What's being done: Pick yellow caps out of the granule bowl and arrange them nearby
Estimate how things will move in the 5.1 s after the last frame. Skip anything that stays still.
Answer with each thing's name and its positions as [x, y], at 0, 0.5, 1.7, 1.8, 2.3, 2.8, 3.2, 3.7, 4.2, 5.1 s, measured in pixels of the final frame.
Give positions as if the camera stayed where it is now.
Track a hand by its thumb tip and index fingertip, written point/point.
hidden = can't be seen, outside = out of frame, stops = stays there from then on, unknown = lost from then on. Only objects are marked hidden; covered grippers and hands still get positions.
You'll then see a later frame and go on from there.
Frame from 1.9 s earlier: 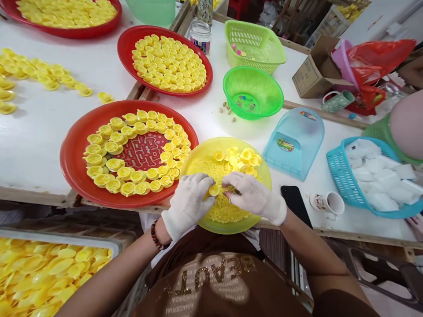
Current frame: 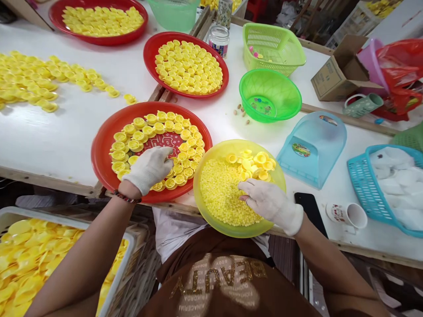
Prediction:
yellow plastic cap: [195, 170] [175, 160] stops
yellow plastic cap: hidden hidden [218, 179] [194, 160] [162, 161] stops
yellow plastic cap: hidden hidden hidden hidden hidden hidden [234, 185] [237, 185] [236, 184] [151, 153]
left hand: [170, 160]/[172, 160] [249, 157]/[245, 146] [217, 183]/[217, 172] [195, 167]/[194, 157] [170, 160]/[169, 155] [255, 167]/[253, 155] [225, 191]/[223, 190] [233, 188]/[233, 182] [237, 189]/[238, 181] [150, 155]/[151, 150]
right hand: [242, 196]/[243, 196] [233, 199]/[230, 194] [240, 201]/[240, 200] [240, 201]/[241, 200] [239, 198]/[240, 195] [234, 201]/[234, 198] [243, 190]/[239, 191] [245, 185]/[239, 182] [247, 197]/[244, 200] [243, 202]/[241, 200]

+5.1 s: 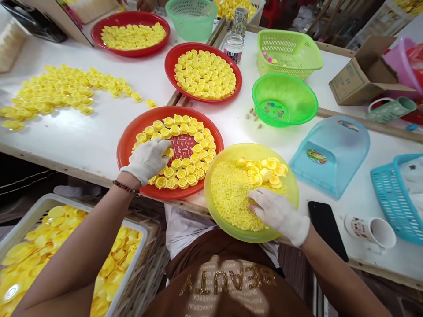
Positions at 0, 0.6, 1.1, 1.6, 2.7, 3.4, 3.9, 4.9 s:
yellow plastic cap: hidden hidden [238, 190] [237, 189] [188, 144] [189, 151] stops
left hand: [168, 154]/[169, 149] [246, 178]/[246, 172] [238, 195]/[238, 189] [235, 193]/[237, 187] [189, 146]/[187, 143] [256, 164]/[253, 155] [233, 198]/[233, 196] [240, 189]/[242, 181]
right hand: [253, 205]/[252, 203] [252, 180]/[254, 170] [255, 206]/[256, 198] [253, 201]/[247, 201] [256, 201]/[251, 199] [243, 201]/[239, 197] [258, 197]/[253, 196] [251, 192]/[252, 192]

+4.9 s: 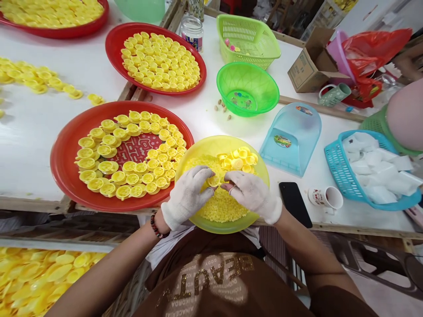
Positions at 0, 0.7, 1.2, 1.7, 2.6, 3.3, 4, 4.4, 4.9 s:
yellow plastic cap: [214, 180] [156, 139] stops
yellow plastic cap: hidden hidden hidden [214, 178] [218, 179] [173, 156] [137, 137] [141, 136] [148, 135]
left hand: [212, 185]/[213, 177] [154, 144]/[154, 142] [219, 158]/[221, 157] [209, 175]/[209, 178] [216, 182]/[216, 174] [214, 186]/[221, 180] [140, 140]/[140, 135] [182, 142]/[180, 134] [224, 168]/[221, 160]
right hand: [224, 186]/[225, 187] [226, 186]/[227, 186] [221, 201]/[216, 197] [231, 190]/[226, 189] [229, 191]/[228, 190] [221, 184]/[222, 182] [228, 188]/[224, 187] [216, 203]/[216, 189] [226, 196]/[221, 196]

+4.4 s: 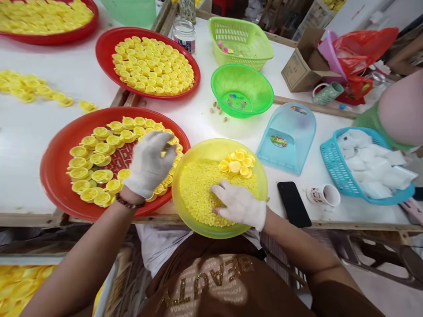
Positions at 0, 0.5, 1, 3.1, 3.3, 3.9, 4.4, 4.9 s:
yellow plastic cap: hidden [217, 168] [211, 191] hidden [143, 149] [147, 148] stops
left hand: [179, 148]/[177, 140] [222, 172]/[219, 164] [211, 195]/[210, 188] unknown
right hand: [216, 208]/[216, 193] [226, 200]/[221, 200] [222, 189]/[213, 189] [217, 194]/[213, 194] [219, 192]/[214, 192] [231, 192]/[228, 192] [217, 201]/[214, 192] [228, 192]/[223, 193]

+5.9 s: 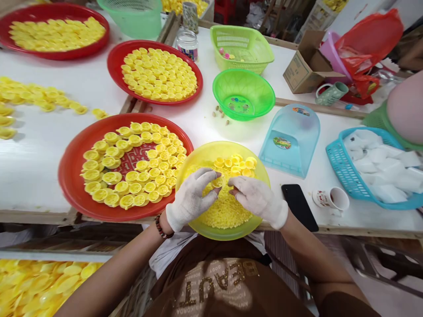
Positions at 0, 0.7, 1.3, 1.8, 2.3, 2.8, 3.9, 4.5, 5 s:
yellow plastic cap: [217, 182] [142, 146] [138, 142] stops
yellow plastic cap: hidden hidden hidden [211, 187] [211, 185] [213, 188] [144, 156] stops
left hand: [216, 185]/[218, 175] [142, 149]/[143, 143] [222, 162]/[221, 162] [209, 192]/[212, 179] [208, 191]/[211, 174] [213, 194]/[215, 180] [212, 160]/[213, 160] [206, 190]/[209, 186] [211, 188]/[210, 175]
right hand: [233, 192]/[229, 192] [225, 203]/[225, 201] [214, 206]/[214, 196] [225, 192]/[220, 193] [230, 194]/[227, 196] [229, 194]/[223, 189] [214, 209]/[213, 200] [226, 191]/[221, 191] [228, 186]/[221, 187]

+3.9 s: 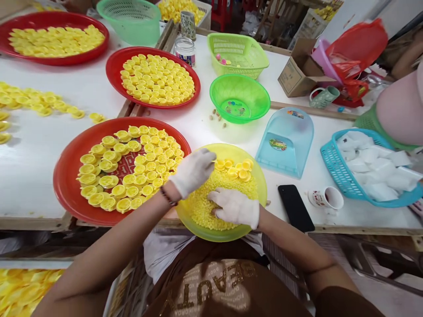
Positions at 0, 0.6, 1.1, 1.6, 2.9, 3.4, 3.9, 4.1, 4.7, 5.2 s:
yellow plastic cap: hidden [209, 186] [208, 184] [213, 189] [130, 169] stops
yellow plastic cap: hidden hidden hidden hidden hidden hidden [207, 181] [219, 193] [214, 189] [212, 189]
left hand: [209, 162]/[210, 162] [203, 191]/[206, 187] [208, 190]/[207, 177] [212, 192]/[215, 184] [212, 162]/[215, 164] [211, 171]/[208, 175] [200, 183]/[203, 183] [214, 197]/[214, 190] [211, 193]/[211, 186] [212, 196]/[209, 187]
right hand: [212, 210]/[210, 202] [223, 192]/[218, 192] [225, 187]/[218, 189] [220, 188]/[220, 191] [213, 208]/[212, 200] [223, 200]/[220, 200] [218, 187]/[213, 188] [232, 186]/[225, 188] [224, 194]/[218, 195] [229, 190]/[223, 192]

